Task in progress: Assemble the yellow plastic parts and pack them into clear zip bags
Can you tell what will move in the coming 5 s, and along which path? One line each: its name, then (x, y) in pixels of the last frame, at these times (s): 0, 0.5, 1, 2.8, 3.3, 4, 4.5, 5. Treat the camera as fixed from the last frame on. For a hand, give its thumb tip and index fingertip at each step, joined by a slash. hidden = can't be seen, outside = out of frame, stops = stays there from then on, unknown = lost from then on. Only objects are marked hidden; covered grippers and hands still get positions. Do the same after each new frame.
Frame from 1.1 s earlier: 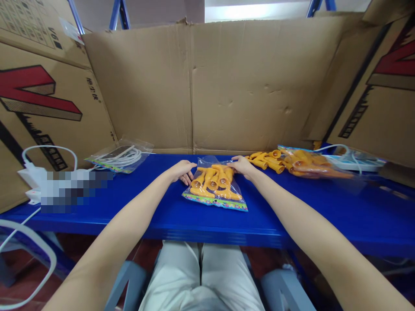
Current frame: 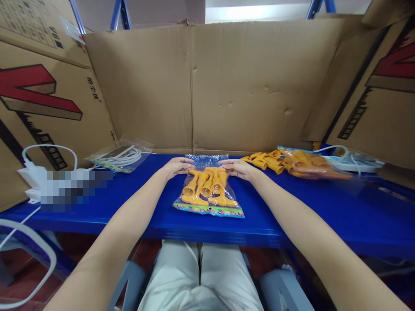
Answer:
filled zip bag of yellow parts: (208, 187) (208, 189) (206, 188) (311, 153) (314, 154) (318, 157) (312, 155) (312, 155)
left hand: (192, 166)/(193, 162) (187, 170)/(192, 169) (186, 168)/(190, 172) (185, 156)/(190, 153) (185, 157)/(191, 152) (186, 157)/(191, 152) (185, 158)/(191, 153) (184, 164)/(182, 156)
right hand: (223, 167)/(218, 163) (225, 171)/(226, 168) (219, 167)/(227, 171) (310, 152)/(312, 152) unknown

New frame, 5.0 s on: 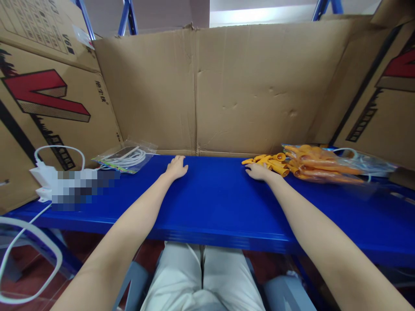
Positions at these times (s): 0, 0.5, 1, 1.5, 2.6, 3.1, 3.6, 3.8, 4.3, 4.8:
clear zip bag with colorful strip: (126, 157) (126, 157) (126, 157) (151, 158) (201, 167) (198, 164) (197, 163) (196, 163) (192, 164) (188, 164)
yellow plastic T-shaped part: hidden hidden hidden (251, 162) (251, 162) (251, 162) (246, 163) (238, 164) (230, 167) (232, 167)
left hand: (187, 165)/(185, 158) (164, 164)/(151, 161) (160, 165)/(147, 164) (172, 166)/(165, 165) (193, 171)/(188, 178) (185, 166)/(184, 170) (185, 168)/(184, 167) (184, 167)/(182, 166) (180, 163)/(176, 164) (206, 171)/(210, 165)
right hand: (247, 170)/(242, 168) (246, 169)/(242, 167) (246, 170)/(242, 167) (245, 170)/(242, 167) (245, 170)/(242, 167) (254, 164)/(254, 162) (247, 166)/(248, 165) (240, 167)/(240, 166) (236, 169)/(233, 166) (238, 172)/(240, 170)

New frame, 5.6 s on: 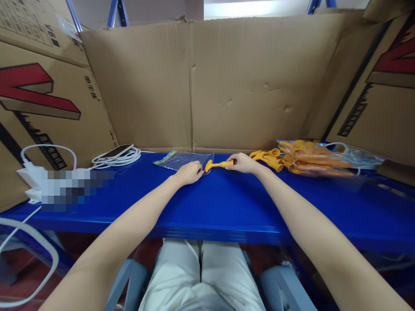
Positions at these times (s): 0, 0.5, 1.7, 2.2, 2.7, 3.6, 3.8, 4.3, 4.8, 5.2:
clear zip bag with colorful strip: (184, 162) (193, 161) (208, 163) (214, 164) (216, 167) (218, 167) (218, 167) (214, 167) (202, 165) (196, 164)
yellow plastic T-shaped part: (219, 164) (215, 164) (212, 164) (209, 166) (200, 168) (201, 171) (201, 171) (202, 170) (189, 168) (189, 168)
left hand: (203, 171)/(202, 174) (210, 172)/(211, 172) (185, 165)/(183, 168) (187, 165)/(189, 164) (183, 160)/(186, 158) (192, 167)/(198, 167) (191, 164)/(198, 164) (192, 165)/(198, 164) (179, 163)/(184, 163) (175, 160)/(178, 159)
right hand: (226, 168)/(226, 165) (217, 167)/(217, 164) (218, 168)/(219, 170) (215, 169)/(215, 168) (211, 173)/(208, 167) (210, 177)/(203, 169) (210, 176)/(203, 169) (210, 174)/(204, 167) (254, 157)/(255, 155) (259, 165)/(259, 161)

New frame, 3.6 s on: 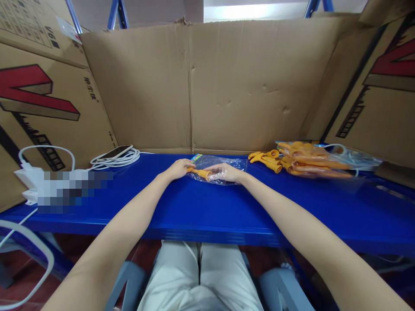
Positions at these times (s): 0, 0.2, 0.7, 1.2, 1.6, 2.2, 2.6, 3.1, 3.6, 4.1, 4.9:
clear zip bag with colorful strip: (217, 168) (217, 168) (213, 168) (201, 166) (195, 165) (194, 165) (195, 167) (204, 171) (208, 171) (210, 173) (211, 173)
yellow plastic T-shaped part: (199, 173) (199, 172) (200, 171) (186, 170) stops
yellow plastic T-shaped part: hidden hidden hidden hidden (255, 162) (245, 167) (228, 159) (214, 169) (211, 173) (206, 170) (203, 166)
left hand: (191, 168)/(197, 168) (190, 165)/(197, 165) (191, 166)/(197, 165) (178, 165)/(183, 164) (174, 161)/(177, 160) (181, 163)/(182, 161) (182, 163)/(184, 161) (190, 166)/(193, 163) (193, 166)/(194, 163) (194, 165)/(197, 161) (185, 167)/(193, 166)
right hand: (209, 178)/(202, 171) (209, 177)/(202, 170) (209, 176)/(203, 169) (253, 159)/(254, 157) (258, 166)/(258, 162) (246, 171)/(249, 168) (233, 163)/(232, 162) (217, 171)/(216, 171) (213, 177)/(207, 171) (213, 175)/(208, 167) (213, 171)/(213, 166)

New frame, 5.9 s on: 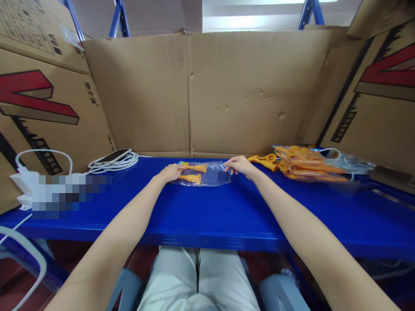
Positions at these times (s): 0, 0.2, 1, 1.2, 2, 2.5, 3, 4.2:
clear zip bag with colorful strip: (205, 174) (198, 171) (191, 172) (191, 172) (191, 172) (191, 172) (193, 174) (195, 175)
yellow plastic T-shaped part: hidden hidden (254, 162) (250, 167) (222, 161) (209, 173) (207, 176) (211, 172)
right hand: (225, 164)/(224, 167) (247, 158)/(245, 158) (258, 168)/(260, 162) (254, 169)/(253, 166) (224, 157)/(227, 150) (218, 173)/(217, 166) (215, 177)/(212, 175) (218, 174)/(218, 175)

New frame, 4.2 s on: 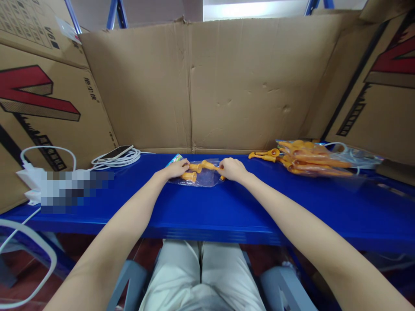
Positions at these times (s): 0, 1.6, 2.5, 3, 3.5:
yellow plastic T-shaped part: (213, 168) (204, 166) stops
right hand: (220, 170)/(220, 171) (211, 173)/(206, 164) (210, 177)/(202, 177) (212, 176)/(201, 171) (211, 176)/(202, 172)

